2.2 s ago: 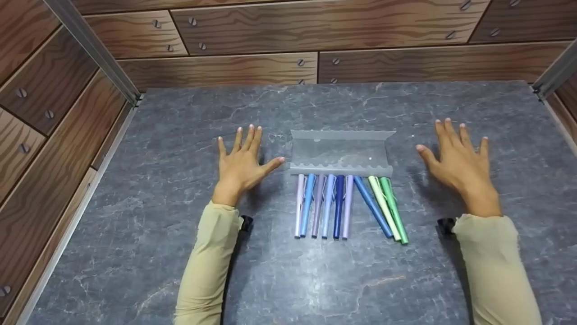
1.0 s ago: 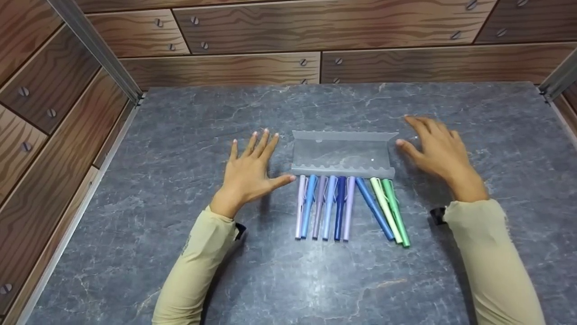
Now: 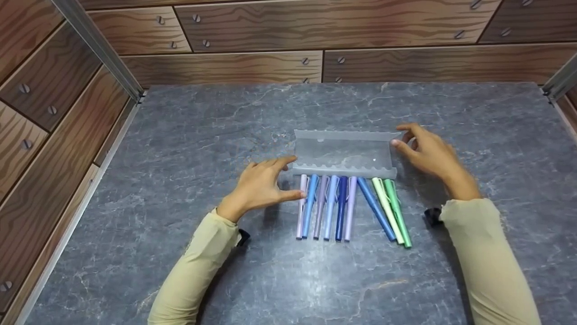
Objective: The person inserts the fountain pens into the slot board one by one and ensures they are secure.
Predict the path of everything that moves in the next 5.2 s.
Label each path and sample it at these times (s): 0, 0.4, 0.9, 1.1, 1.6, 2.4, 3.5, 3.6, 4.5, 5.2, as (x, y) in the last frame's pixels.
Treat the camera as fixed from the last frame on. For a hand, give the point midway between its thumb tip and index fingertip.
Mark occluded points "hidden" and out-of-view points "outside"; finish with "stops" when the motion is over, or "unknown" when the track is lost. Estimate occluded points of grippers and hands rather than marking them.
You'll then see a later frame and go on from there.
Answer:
left hand: (309, 180) (310, 186) (313, 189) (313, 189) (314, 191) (313, 194) stops

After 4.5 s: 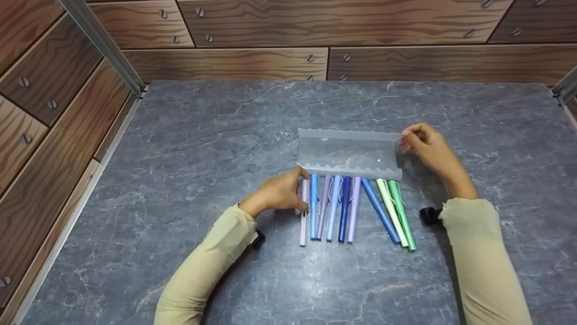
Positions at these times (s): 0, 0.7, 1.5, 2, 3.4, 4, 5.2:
pale lilac fountain pen: (304, 213) (302, 213) (298, 197) (297, 180) (301, 142) stops
left hand: (316, 197) (317, 197) (311, 180) (308, 163) (309, 130) (311, 123) (314, 130)

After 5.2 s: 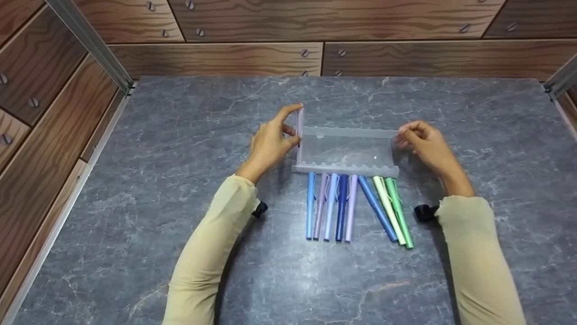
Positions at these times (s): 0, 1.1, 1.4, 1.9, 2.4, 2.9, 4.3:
left hand: (310, 128) (301, 143) (304, 151) (314, 169) (323, 180) (324, 185) (324, 193)

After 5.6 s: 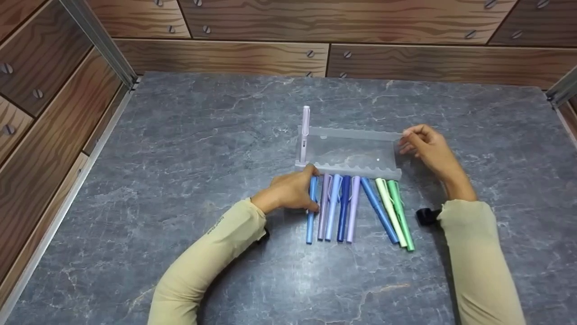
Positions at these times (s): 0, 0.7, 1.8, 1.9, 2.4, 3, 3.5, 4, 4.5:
sky blue fountain pen: (311, 210) (314, 205) (310, 180) (310, 177) (310, 166) (311, 156) (313, 147) (313, 140) (315, 141)
left hand: (326, 196) (328, 189) (324, 166) (324, 164) (323, 154) (323, 145) (324, 137) (324, 131) (326, 132)

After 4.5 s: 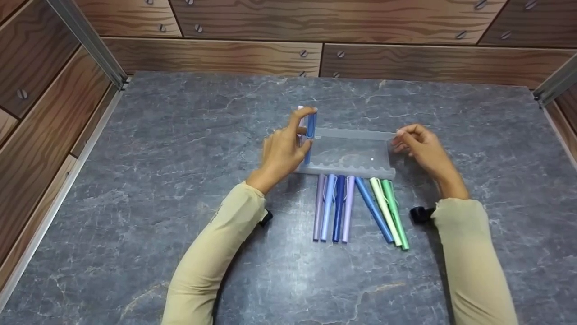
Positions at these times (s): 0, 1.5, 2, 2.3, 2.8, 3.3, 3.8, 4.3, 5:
left hand: (321, 132) (322, 136) (322, 133) (320, 132) (321, 131) (327, 143) (327, 159) (329, 173) (332, 188)

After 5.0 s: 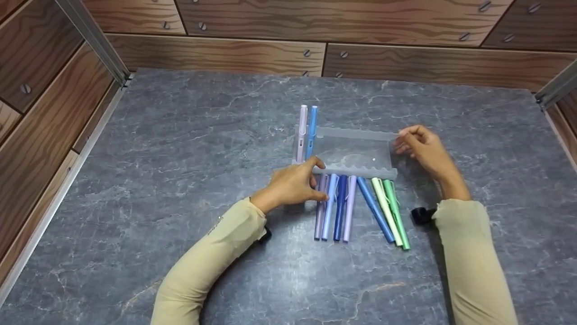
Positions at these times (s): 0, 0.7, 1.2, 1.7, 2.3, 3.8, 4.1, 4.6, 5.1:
dusky purple fountain pen: (320, 208) (320, 208) (320, 208) (320, 209) (318, 208) (319, 198) (319, 192) (325, 176) (325, 161)
left hand: (334, 187) (333, 191) (333, 192) (333, 195) (336, 195) (336, 184) (336, 179) (341, 162) (339, 148)

